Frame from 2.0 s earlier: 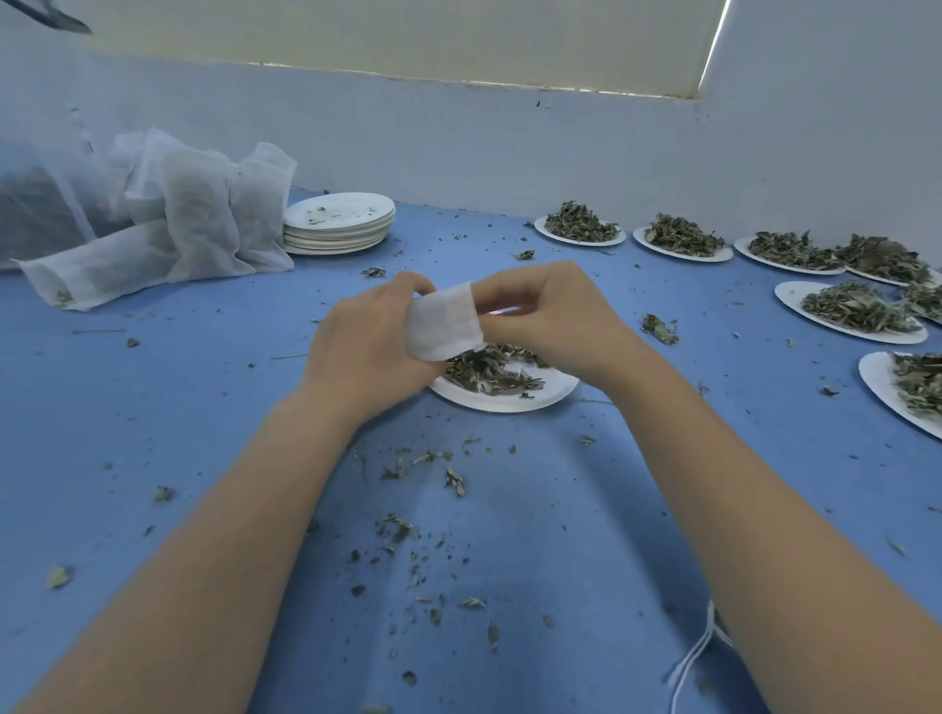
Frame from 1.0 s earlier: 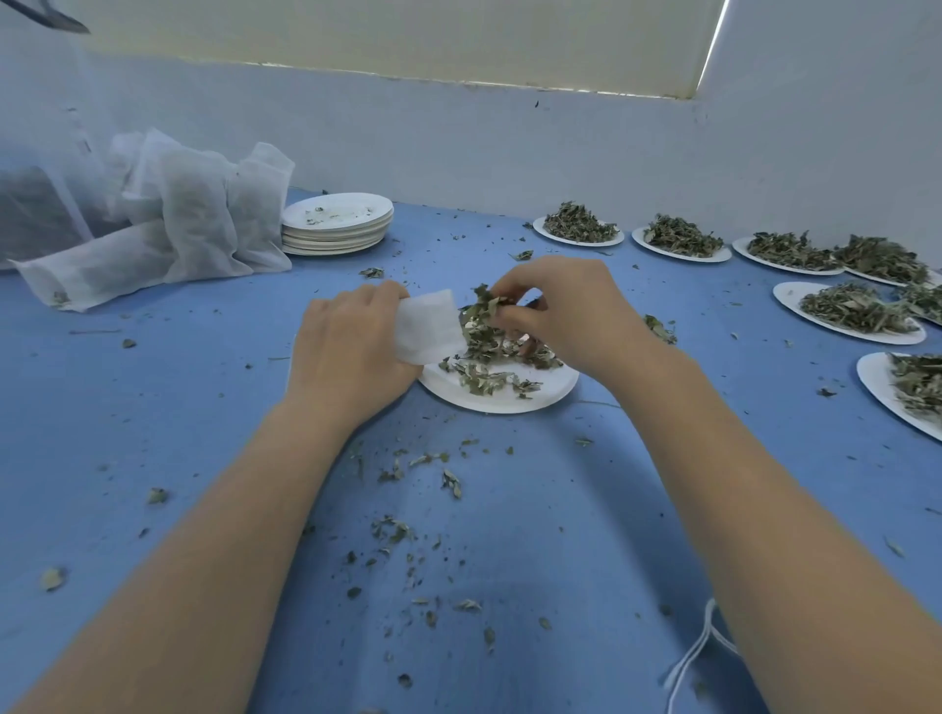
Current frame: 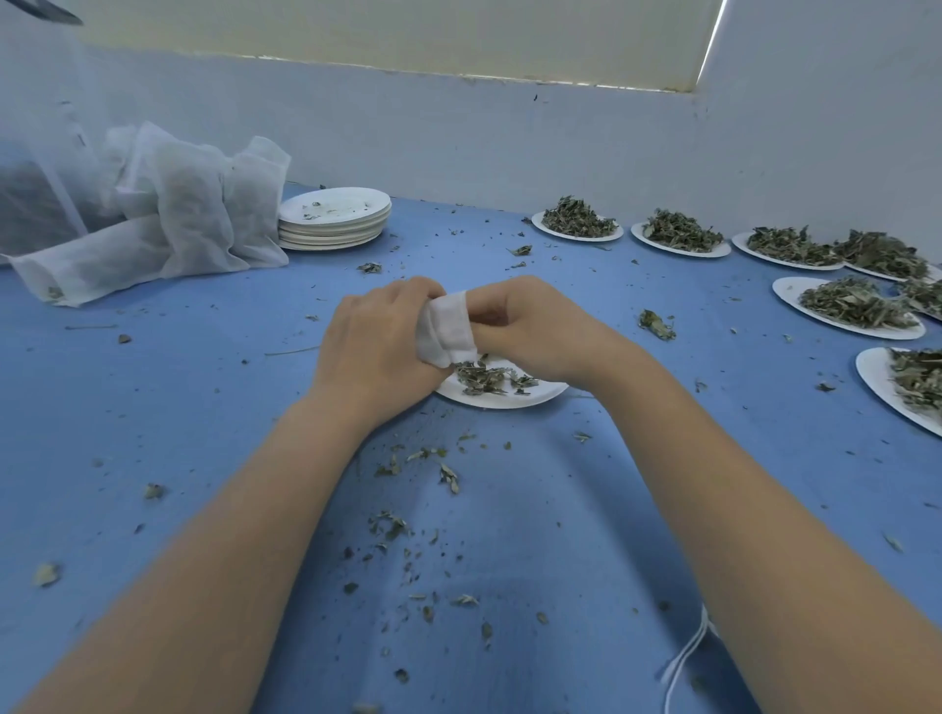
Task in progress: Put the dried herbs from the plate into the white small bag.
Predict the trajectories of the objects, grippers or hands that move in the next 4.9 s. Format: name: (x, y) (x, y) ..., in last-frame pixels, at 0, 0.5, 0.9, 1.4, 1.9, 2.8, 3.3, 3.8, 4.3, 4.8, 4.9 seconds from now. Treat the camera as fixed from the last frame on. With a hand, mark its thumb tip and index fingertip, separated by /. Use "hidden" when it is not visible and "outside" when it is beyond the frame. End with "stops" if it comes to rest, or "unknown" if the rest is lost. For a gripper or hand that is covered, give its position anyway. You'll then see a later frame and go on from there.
small white fabric bag: (445, 330) (432, 318) (424, 316) (422, 316) (421, 315) (448, 321) (447, 317) (445, 319) (424, 308) (411, 307) (408, 302)
portion of dried herbs: (489, 378) (492, 351) (489, 357) (470, 347) (474, 351) (495, 306) (478, 324) (475, 342) stops
left hand: (442, 354)/(430, 303) (417, 341)/(403, 290) (411, 340)/(395, 287) (410, 340)/(393, 290) (411, 338)/(393, 287) (445, 348)/(423, 299) (451, 341)/(429, 290) (451, 338)/(427, 290) (443, 320)/(411, 293) (419, 339)/(399, 277) (410, 334)/(388, 277)
right hand: (444, 331)/(432, 342) (555, 340)/(507, 323) (538, 338)/(491, 339) (457, 367)/(472, 348) (477, 380)/(467, 363) (474, 326)/(450, 304) (476, 323)/(442, 312) (452, 315)/(441, 336) (424, 315)/(421, 324) (445, 292)/(419, 278) (486, 269)/(450, 263)

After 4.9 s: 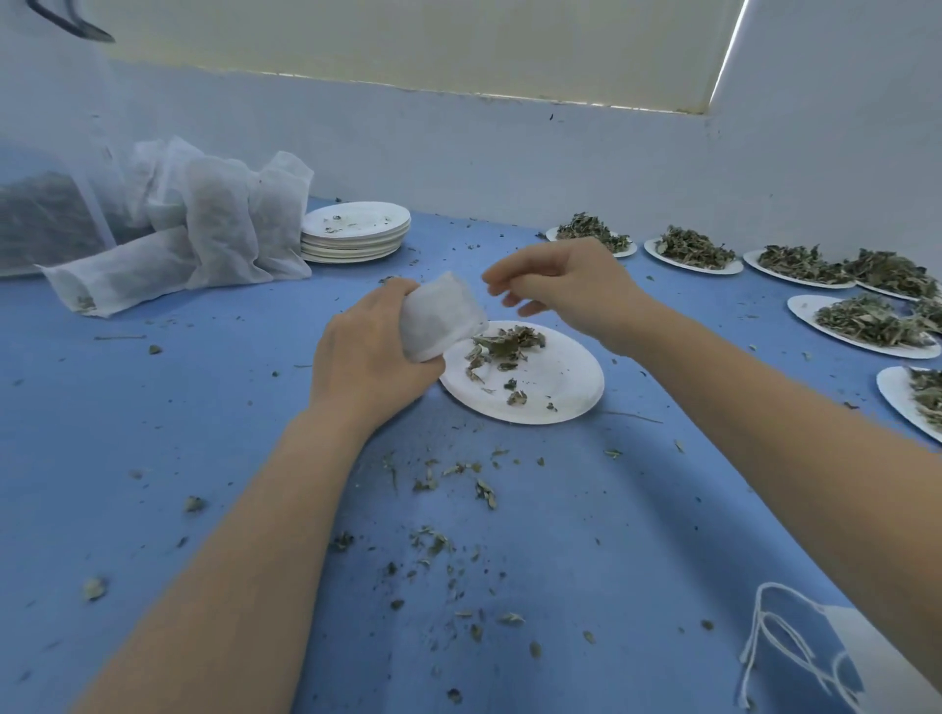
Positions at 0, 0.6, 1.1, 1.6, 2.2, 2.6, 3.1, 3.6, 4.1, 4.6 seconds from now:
small white fabric bag: (439, 317) (433, 318) (429, 316) (436, 321) (471, 334) (463, 328) (460, 328) (451, 326) (443, 309) (451, 309)
portion of dried herbs: (506, 350) (500, 375) (517, 377) (518, 353) (512, 305) (505, 313) (488, 293) hidden hidden hidden
left hand: (440, 349)/(419, 291) (434, 348)/(412, 296) (435, 345)/(413, 299) (435, 350)/(417, 306) (463, 362)/(453, 311) (466, 359)/(454, 309) (464, 361)/(452, 309) (478, 348)/(451, 320) (463, 336)/(442, 295) (477, 340)/(446, 287)
right hand: (517, 286)/(483, 279) (475, 347)/(456, 341) (489, 376)/(490, 350) (514, 352)/(522, 363) (500, 319)/(491, 338) (486, 311)/(478, 325) (499, 311)/(471, 308) (466, 329)/(432, 322) (473, 300)/(448, 291) (456, 325)/(427, 302)

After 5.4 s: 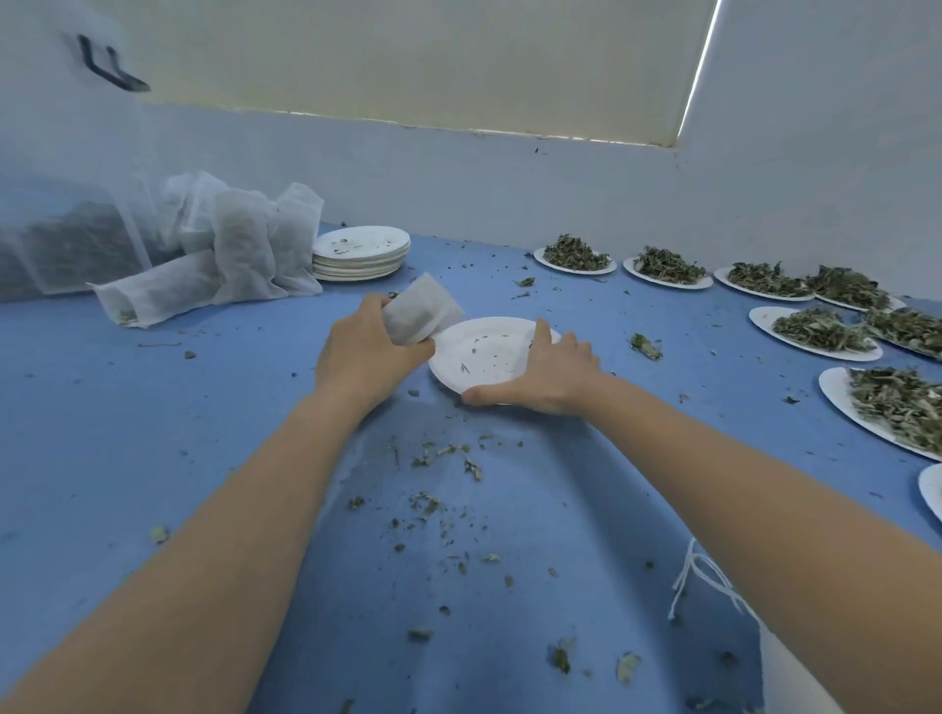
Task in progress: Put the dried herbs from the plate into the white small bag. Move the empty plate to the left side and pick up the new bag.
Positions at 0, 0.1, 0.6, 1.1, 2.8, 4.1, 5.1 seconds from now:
small white fabric bag: (419, 309) (391, 284) (291, 238) (284, 226) (286, 253) stops
white paper plate: (495, 356) (476, 323) (371, 227) (352, 235) (361, 241) stops
white paper plate: (574, 262) (574, 262) (574, 262) (574, 262) (584, 239) (848, 670) (848, 670)
portion of dried herbs: (574, 253) (574, 253) (574, 253) (574, 253) (585, 232) (687, 503) (687, 503)
small white fabric bag: hidden hidden hidden hidden hidden outside (921, 688)
left hand: (433, 337)/(396, 313) (412, 307)/(370, 289) (299, 250)/(245, 212) (287, 240)/(246, 195) (560, 259)/(558, 266) (653, 456)/(660, 440) (898, 535)/(862, 453)
right hand: (459, 396)/(535, 318) (440, 365)/(521, 294) (341, 247)/(409, 237) (314, 256)/(375, 223) (586, 262)/(589, 261) (677, 464)/(674, 465) (902, 605)/outside

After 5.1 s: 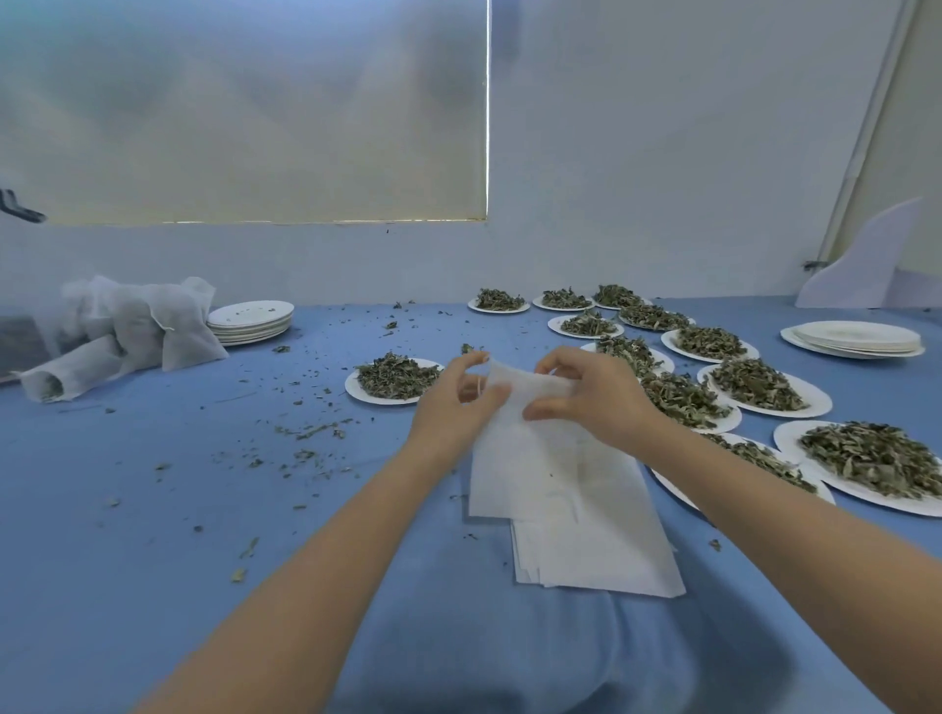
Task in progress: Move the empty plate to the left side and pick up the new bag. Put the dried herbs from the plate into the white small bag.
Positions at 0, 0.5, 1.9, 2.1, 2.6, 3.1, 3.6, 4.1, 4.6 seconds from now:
portion of dried herbs: (396, 375) (396, 375) (396, 375) (396, 375) (396, 375) (377, 352) (373, 341) (383, 363) (391, 369)
small white fabric bag: (523, 442) (462, 354) (415, 333) (399, 329) (341, 355) (350, 358) (356, 352) (367, 348) (356, 341)
left hand: (504, 380)/(496, 353) (439, 277)/(449, 279) (422, 350)/(412, 290) (407, 359)/(392, 304) (334, 367)/(332, 338) (344, 376)/(345, 345) (355, 369)/(354, 339) (376, 361)/(364, 339) (370, 352)/(357, 333)
right hand: (521, 415)/(537, 384) (466, 320)/(481, 321) (408, 297)/(383, 316) (391, 246)/(356, 312) (390, 341)/(395, 346) (394, 365)/(400, 362) (387, 335)/(383, 334) (367, 350)/(363, 335) (366, 338)/(353, 333)

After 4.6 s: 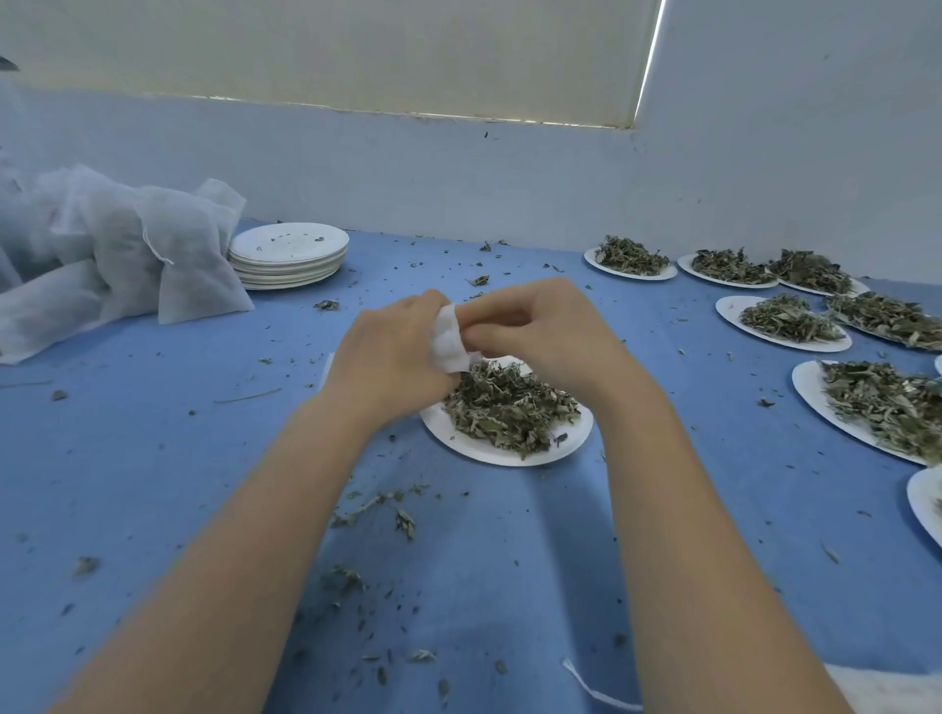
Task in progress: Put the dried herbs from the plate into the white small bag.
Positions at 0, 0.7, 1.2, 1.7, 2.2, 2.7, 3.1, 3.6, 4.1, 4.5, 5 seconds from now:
portion of dried herbs: (508, 405) (497, 395) (508, 396) (500, 401) (500, 401) (500, 401) (500, 401) (501, 386) (507, 388) (512, 393) (519, 398)
small white fabric bag: (447, 340) (433, 344) (465, 353) (459, 339) (442, 319) (459, 340) (425, 332) (433, 344) (450, 343) stops
left hand: (464, 353)/(446, 315) (434, 371)/(424, 332) (468, 379)/(458, 334) (479, 364)/(465, 324) (472, 339)/(451, 313) (484, 375)/(472, 334) (442, 357)/(425, 314) (446, 366)/(431, 323) (476, 368)/(449, 331) (471, 364)/(456, 322) (476, 364)/(456, 320)
right hand: (467, 340)/(444, 327) (498, 395)/(496, 375) (466, 353)/(473, 356) (461, 326)/(470, 297) (477, 334)/(469, 302) (473, 359)/(457, 373) (470, 360)/(460, 336) (475, 361)/(475, 346) (459, 325)/(458, 309) (471, 345)/(465, 338) (461, 353)/(461, 324)

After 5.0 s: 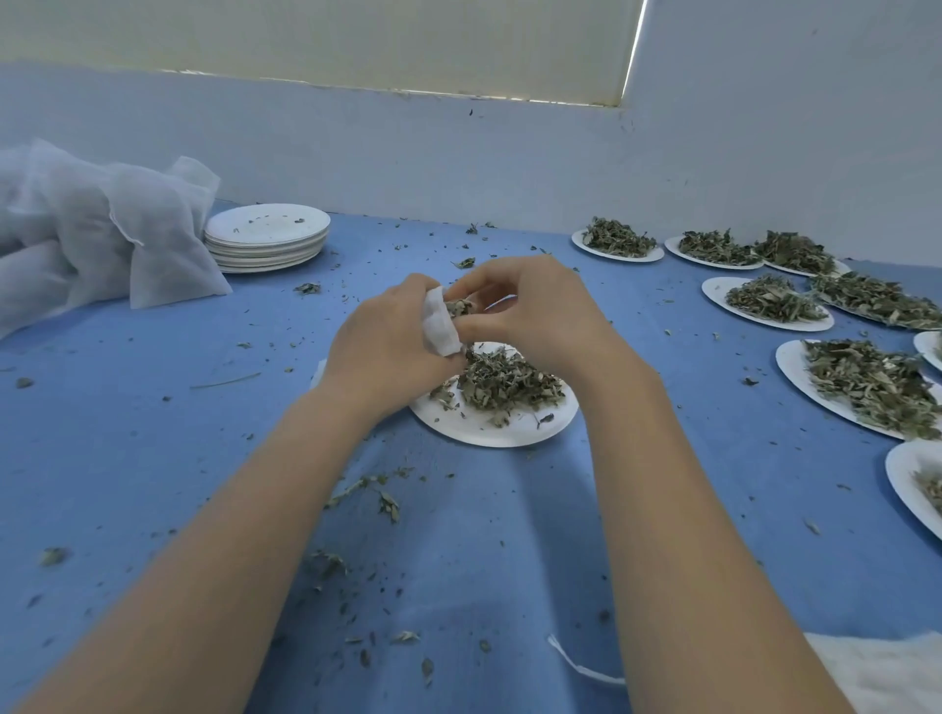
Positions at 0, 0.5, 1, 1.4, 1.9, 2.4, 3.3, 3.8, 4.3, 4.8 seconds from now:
portion of dried herbs: (503, 377) (503, 387) (503, 387) (503, 387) (475, 381) (490, 366) (494, 381) (494, 381) (477, 383) (495, 312)
small white fabric bag: (439, 322) (440, 335) (452, 326) (443, 330) (415, 312) (405, 324) (438, 323) (421, 322) (427, 327) (417, 330)
left hand: (461, 345)/(440, 301) (477, 356)/(459, 303) (482, 351)/(470, 291) (453, 376)/(452, 292) (401, 348)/(400, 295) (380, 354)/(384, 305) (452, 358)/(441, 317) (419, 355)/(415, 303) (416, 360)/(416, 311) (407, 363)/(406, 313)
right hand: (444, 333)/(444, 302) (444, 342)/(426, 333) (464, 320)/(443, 324) (454, 339)/(428, 313) (456, 410)/(468, 383) (479, 340)/(482, 341) (458, 320)/(434, 317) (504, 335)/(497, 321) (467, 394)/(481, 354) (473, 298)/(488, 277)

